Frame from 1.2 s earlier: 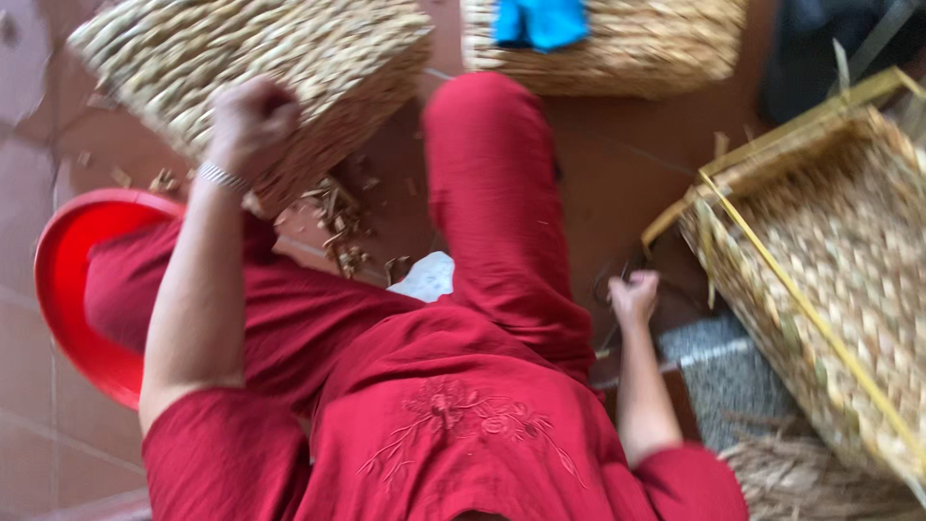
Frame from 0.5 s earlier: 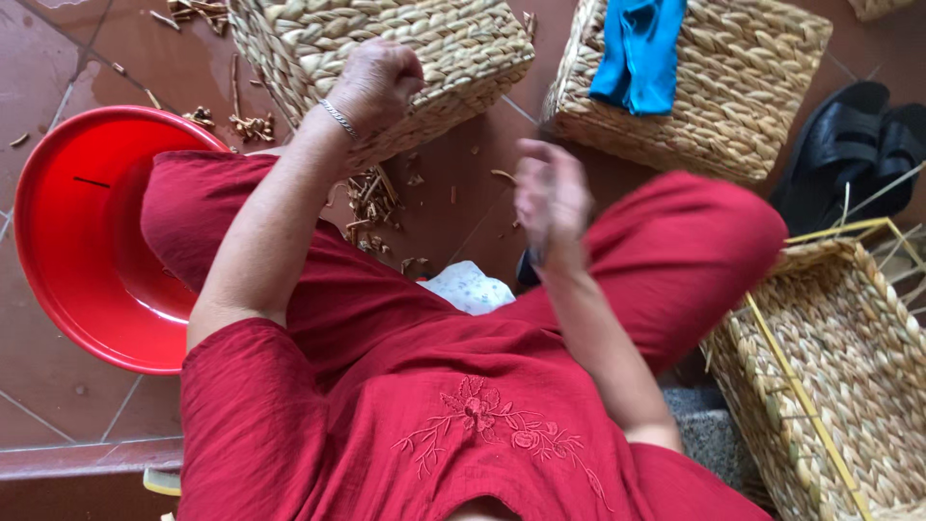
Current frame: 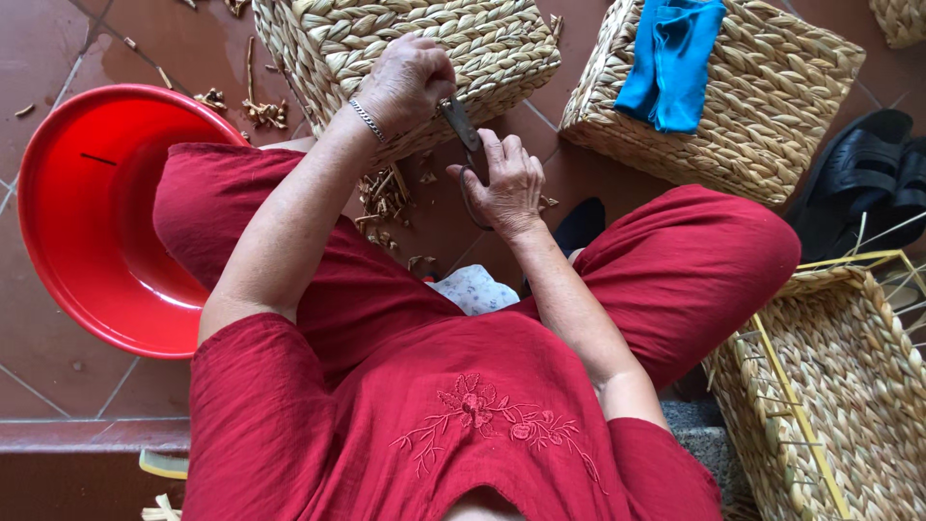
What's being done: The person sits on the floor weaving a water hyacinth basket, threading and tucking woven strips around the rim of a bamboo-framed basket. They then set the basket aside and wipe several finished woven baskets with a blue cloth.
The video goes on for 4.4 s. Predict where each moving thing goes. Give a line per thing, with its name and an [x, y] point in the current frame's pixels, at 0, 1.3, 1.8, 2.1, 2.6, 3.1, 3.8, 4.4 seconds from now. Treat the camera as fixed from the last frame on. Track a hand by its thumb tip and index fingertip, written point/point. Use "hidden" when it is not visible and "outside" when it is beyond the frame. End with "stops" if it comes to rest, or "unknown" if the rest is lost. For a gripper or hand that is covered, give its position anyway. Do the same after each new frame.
dark metal scissors: [469, 156] [504, 215] stops
finished woven rectangular basket: [408, 61] [421, 70] [426, 47] [429, 68] [403, 64] [425, 77] [445, 107] [461, 100]
blue cloth: [670, 62] [670, 62] [684, 34] [651, 16] [469, 10] [544, 3] [608, 4] outside
left hand: [452, 85]/[447, 82] [365, 32]/outside [400, 94]/[307, 19] [406, 148]/[321, 86] [398, 152]/[298, 77] [412, 187]/[321, 101] [372, 186]/[323, 143] [439, 209]/[381, 161]
right hand: [457, 170]/[484, 130] [510, 164]/[519, 156] [638, 77]/[687, 39] [647, 45]/[663, 21] [469, 75]/[473, 35] [550, 44]/[556, 10] [618, 29]/[616, 12] [564, 57]/[567, 33]

